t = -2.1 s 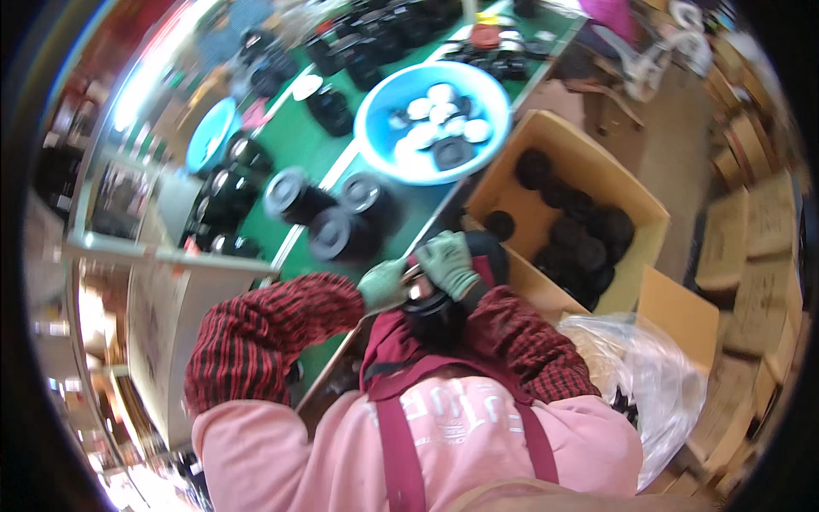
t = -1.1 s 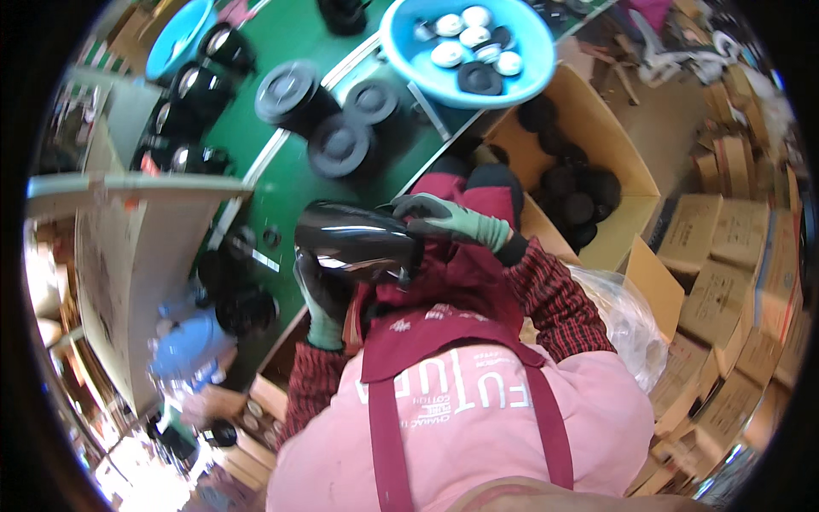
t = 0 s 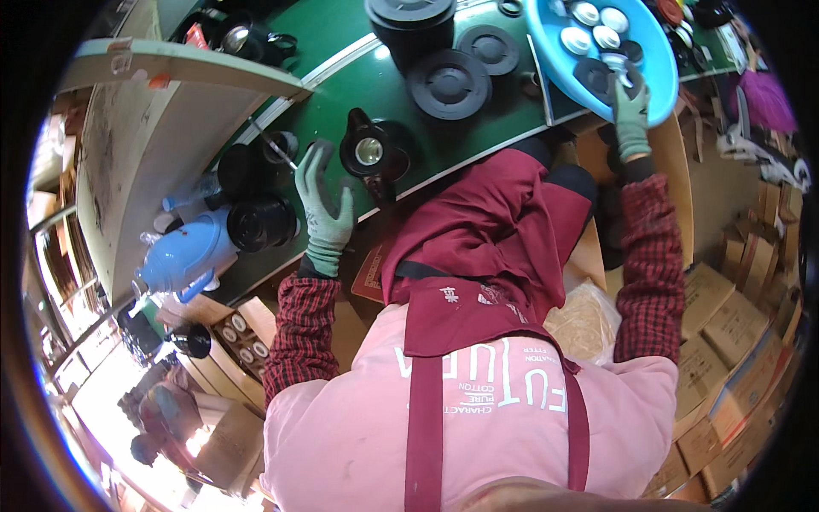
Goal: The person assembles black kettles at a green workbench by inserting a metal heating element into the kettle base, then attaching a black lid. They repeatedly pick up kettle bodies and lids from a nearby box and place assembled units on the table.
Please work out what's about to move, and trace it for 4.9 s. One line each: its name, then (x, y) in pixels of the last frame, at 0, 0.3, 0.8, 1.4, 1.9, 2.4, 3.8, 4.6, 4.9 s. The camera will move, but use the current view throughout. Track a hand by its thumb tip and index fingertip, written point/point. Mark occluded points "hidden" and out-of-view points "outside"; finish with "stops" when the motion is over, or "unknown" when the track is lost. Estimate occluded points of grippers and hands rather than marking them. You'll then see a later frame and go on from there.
black kettle body: (375, 154) (375, 154) (375, 154) (375, 154) (381, 151) (378, 140) (372, 167) outside outside
black and white kettle lid: hidden hidden (610, 60) (425, 235) (378, 148) (365, 143) (362, 169) outside outside
left hand: (348, 187)/(326, 149) (373, 191)/(372, 155) (349, 188)/(354, 144) (393, 228)/(389, 151) (374, 144)/(361, 94) (349, 144)/(363, 81) (349, 191)/(376, 135) outside outside
right hand: (607, 77)/(619, 62) (601, 65)/(616, 47) (593, 72)/(612, 64) (417, 203)/(396, 202) (368, 198)/(396, 165) (368, 189)/(386, 166) (400, 177)/(400, 152) (495, 229)/(490, 222) (499, 221)/(496, 213)

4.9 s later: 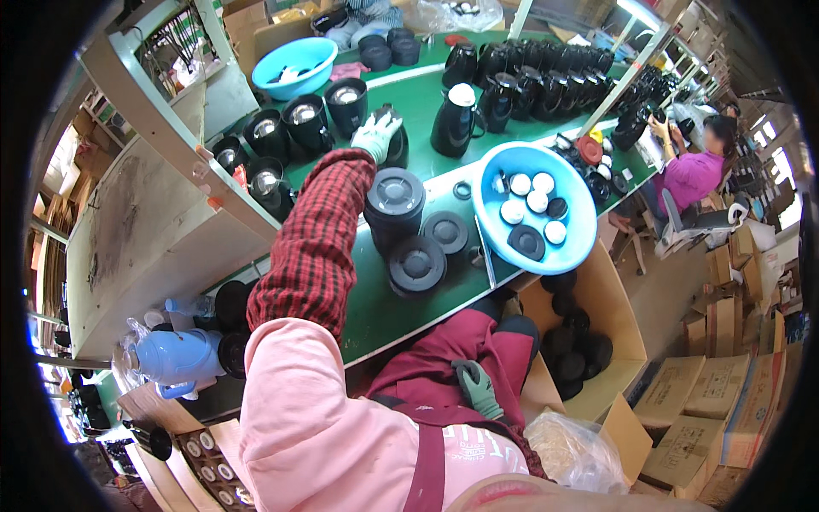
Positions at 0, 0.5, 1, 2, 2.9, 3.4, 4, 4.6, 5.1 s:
black and white kettle lid: (384, 119) (399, 113) stops
black kettle body: (270, 187) (271, 178) (339, 278) (452, 397) (365, 362) (400, 366) (438, 371) (441, 375) (448, 379)
round black kettle base cap: (417, 262) (417, 262) (417, 262) (417, 262) (409, 258) (455, 347) (497, 370) (510, 373) (516, 378)
left hand: (378, 139)/(398, 116) (288, 184)/(283, 172) (305, 293)/(313, 279) (398, 391)/(422, 355) (385, 390)/(371, 360) (385, 382)/(382, 350) (395, 374)/(396, 347) (395, 378)/(399, 354) (400, 381)/(407, 359)
right hand: (458, 371)/(455, 365) (452, 369)/(450, 363) (406, 357)/(421, 319) (490, 369)/(480, 368) (383, 272)/(420, 219) (438, 384)/(459, 313) (472, 398)/(504, 340) (507, 393)/(516, 336) (491, 411)/(522, 349)

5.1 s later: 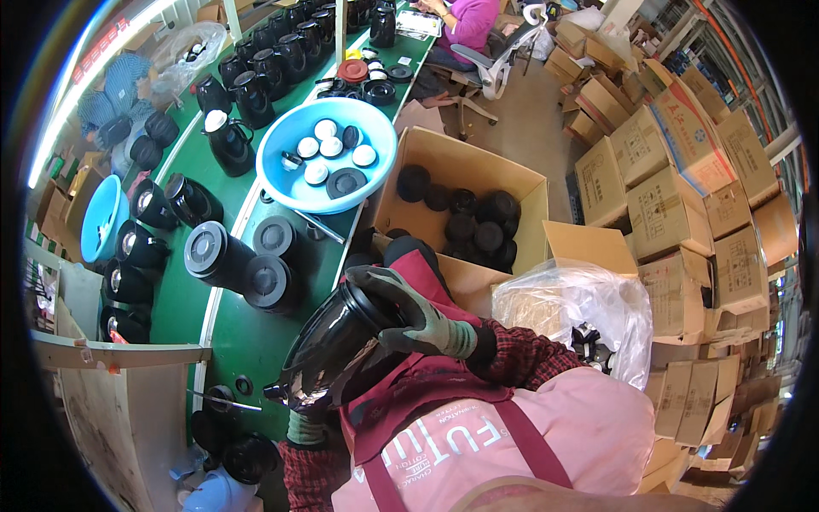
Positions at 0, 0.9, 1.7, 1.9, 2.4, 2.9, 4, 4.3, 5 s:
black kettle body: (337, 348) (343, 349) (350, 356) (337, 346) (347, 346) (351, 346) (353, 347) (360, 338) (386, 303)
round black kettle base cap: (375, 302) (383, 305) (380, 319) (376, 298) (380, 310) (396, 293) (398, 300) (407, 290) hidden
left hand: (332, 378)/(324, 358) (325, 394)/(322, 371) (364, 376)/(359, 343) (341, 375)/(337, 346) (332, 375)/(320, 346) (316, 374)/(305, 349) (335, 378)/(319, 338) (334, 363)/(307, 328) (354, 334)/(322, 279)
right hand: (384, 345)/(359, 275) (404, 339)/(375, 269) (404, 369)/(366, 294) (395, 320)/(364, 268) (399, 355)/(362, 281) (398, 296)/(365, 271) (396, 299)/(372, 271) (396, 276)/(370, 265) (415, 295)/(390, 273)

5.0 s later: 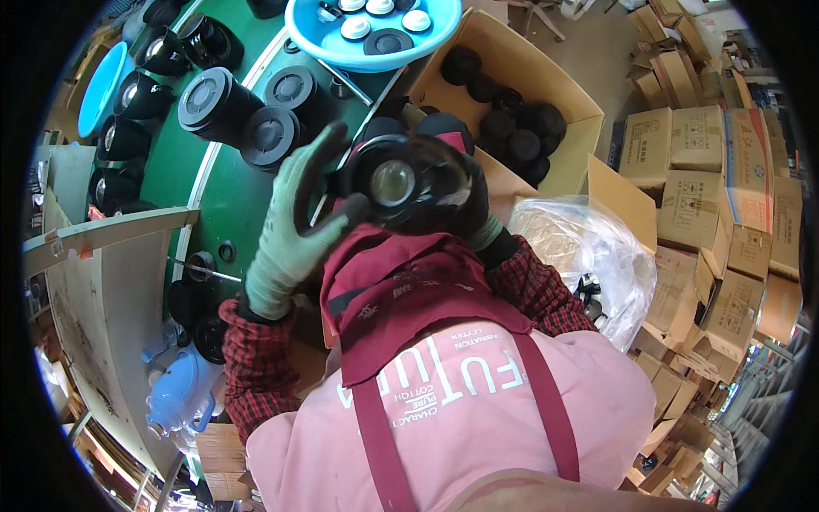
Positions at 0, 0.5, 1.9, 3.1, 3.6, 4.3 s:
metal T-handle wrench: (343, 84) (343, 84) (343, 84) (404, 112) (429, 145) (416, 165)
black kettle body: (407, 183) (425, 202) (437, 197) (416, 171) (445, 170) (445, 170)
round black kettle base cap: hidden hidden hidden (418, 137) (470, 144) (470, 144)
left hand: (363, 214)/(338, 139) (434, 244)/(417, 208) (442, 239)/(380, 147) (376, 170)/(356, 125) (423, 156)/(407, 143) (398, 134)/(396, 134)
right hand: (443, 183)/(420, 150) (446, 187)/(419, 161) (462, 188)/(426, 160) (427, 125)/(415, 114) (425, 157)/(414, 139) (420, 200)/(403, 192)

